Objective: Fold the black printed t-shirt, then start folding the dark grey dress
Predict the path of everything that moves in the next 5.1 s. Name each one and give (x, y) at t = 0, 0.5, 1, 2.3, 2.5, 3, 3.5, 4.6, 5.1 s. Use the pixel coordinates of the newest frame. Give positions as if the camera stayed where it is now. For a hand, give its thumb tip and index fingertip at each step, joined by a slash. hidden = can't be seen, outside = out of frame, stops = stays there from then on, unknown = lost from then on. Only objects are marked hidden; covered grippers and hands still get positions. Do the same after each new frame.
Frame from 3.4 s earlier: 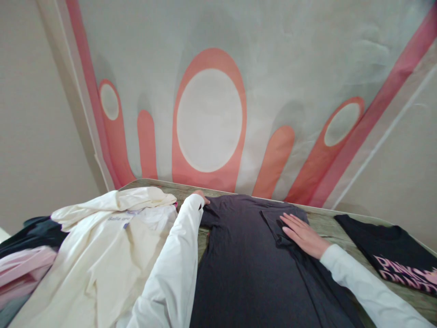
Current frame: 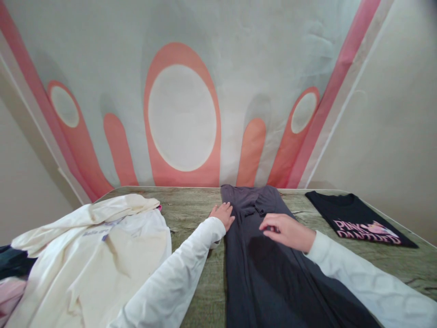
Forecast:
dark grey dress: (270, 257) (271, 261) (269, 259) (270, 265) (269, 265) (270, 267) (277, 291) (280, 302) (281, 305)
left hand: (233, 217)/(234, 207) (239, 234)/(237, 220) (238, 234)/(240, 221) (231, 239)/(230, 238) (234, 249)/(232, 246) (229, 260)/(232, 259) (231, 278)/(234, 268) (233, 280)/(235, 265) (234, 281)/(239, 266)
right hand: (266, 233)/(261, 233) (248, 214)/(246, 214) (249, 219)/(246, 219) (250, 226)/(245, 226) (250, 227)/(246, 227) (248, 239)/(244, 238) (251, 259)/(246, 258) (250, 267)/(247, 265) (250, 271)/(245, 268)

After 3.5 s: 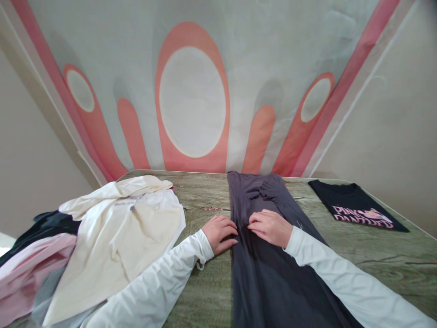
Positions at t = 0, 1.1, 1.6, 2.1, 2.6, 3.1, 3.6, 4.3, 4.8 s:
dark grey dress: (274, 253) (277, 261) (277, 263) (277, 263) (277, 262) (276, 265) (276, 264) (276, 262) (273, 252)
left hand: (237, 243)/(239, 236) (239, 244)/(240, 234) (239, 245)/(243, 235) (239, 245)/(244, 238) (239, 244)/(244, 234) (238, 244)/(243, 237) (238, 241)/(238, 236) (238, 241)/(235, 239) (235, 234)/(239, 230)
right hand: (254, 230)/(250, 229) (253, 235)/(250, 235) (253, 239)/(248, 237) (252, 240)/(249, 238) (255, 237)/(253, 237) (254, 244)/(251, 242) (256, 240)/(254, 241) (259, 239)/(254, 237) (249, 215)/(250, 217)

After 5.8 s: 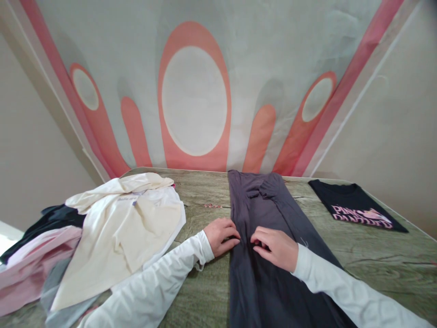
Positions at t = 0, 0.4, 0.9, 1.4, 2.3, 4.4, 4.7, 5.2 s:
dark grey dress: (271, 260) (272, 270) (273, 267) (273, 267) (276, 271) (264, 244) (254, 243) (251, 247)
right hand: (257, 248)/(254, 248) (245, 240)/(248, 246) (246, 237)/(255, 244) (243, 238)/(251, 245) (254, 240)/(257, 230) (267, 192)/(269, 186) (277, 194)/(285, 195) (255, 202)/(251, 202)

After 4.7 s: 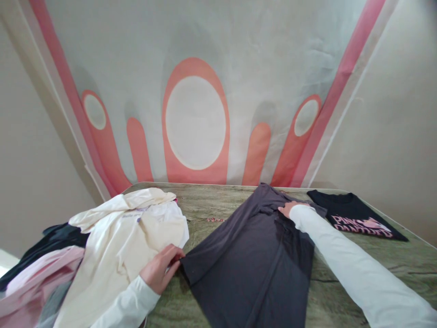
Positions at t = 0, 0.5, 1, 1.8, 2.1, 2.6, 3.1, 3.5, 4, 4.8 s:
left hand: (180, 261)/(183, 262) (183, 263)/(186, 263) (183, 271)/(189, 264) (181, 268)/(193, 260) (187, 271)/(199, 268) (187, 275)/(199, 261) (180, 270)/(191, 266) (192, 280)/(202, 277) (202, 292)/(209, 278) (230, 241)/(237, 232)
right hand: (279, 206)/(287, 207) (257, 215)/(254, 214) (259, 212)/(257, 213) (257, 222)/(253, 220) (247, 227)/(245, 228) (249, 234)/(245, 233) (245, 239)/(242, 241) (256, 224)/(250, 224) (258, 216)/(257, 218) (270, 211)/(267, 211)

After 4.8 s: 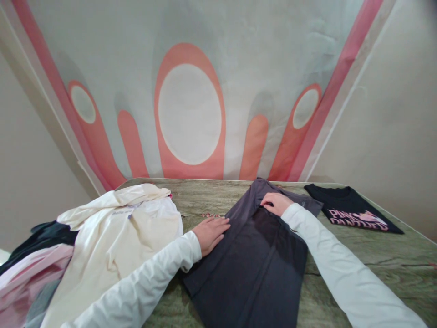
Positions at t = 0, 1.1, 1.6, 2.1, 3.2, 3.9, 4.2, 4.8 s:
dark grey dress: (251, 255) (253, 249) (261, 249) (262, 252) (263, 256) stops
left hand: (224, 236)/(231, 228) (235, 235)/(234, 215) (237, 245)/(231, 223) (243, 227)/(245, 214) (237, 220)/(239, 215) (228, 214)/(226, 213) (232, 219)/(232, 217) (222, 230)/(221, 230)
right hand: (266, 205)/(262, 206) (271, 203)/(277, 197) (267, 200)/(267, 192) (253, 220)/(247, 222) (250, 219)/(249, 221) (250, 220)/(252, 224) (252, 219)/(250, 220) (252, 222)/(252, 225)

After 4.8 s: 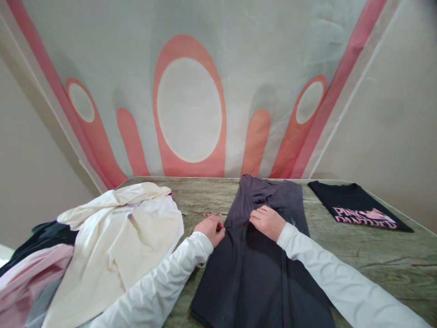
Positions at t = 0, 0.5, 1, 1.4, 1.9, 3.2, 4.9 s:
dark grey dress: (266, 256) (266, 257) (266, 255) (270, 253) (276, 248) (275, 248) (271, 240)
left hand: (223, 230)/(222, 229) (234, 236)/(230, 235) (237, 261)/(243, 238) (251, 279)/(251, 247) (250, 235)/(252, 220) (256, 239)/(255, 217) (237, 227)/(241, 219)
right hand: (253, 221)/(254, 224) (252, 223)/(251, 225) (285, 206)/(285, 200) (279, 204)/(280, 196) (272, 198)/(269, 189) (305, 299)/(283, 272) (317, 313)/(297, 298)

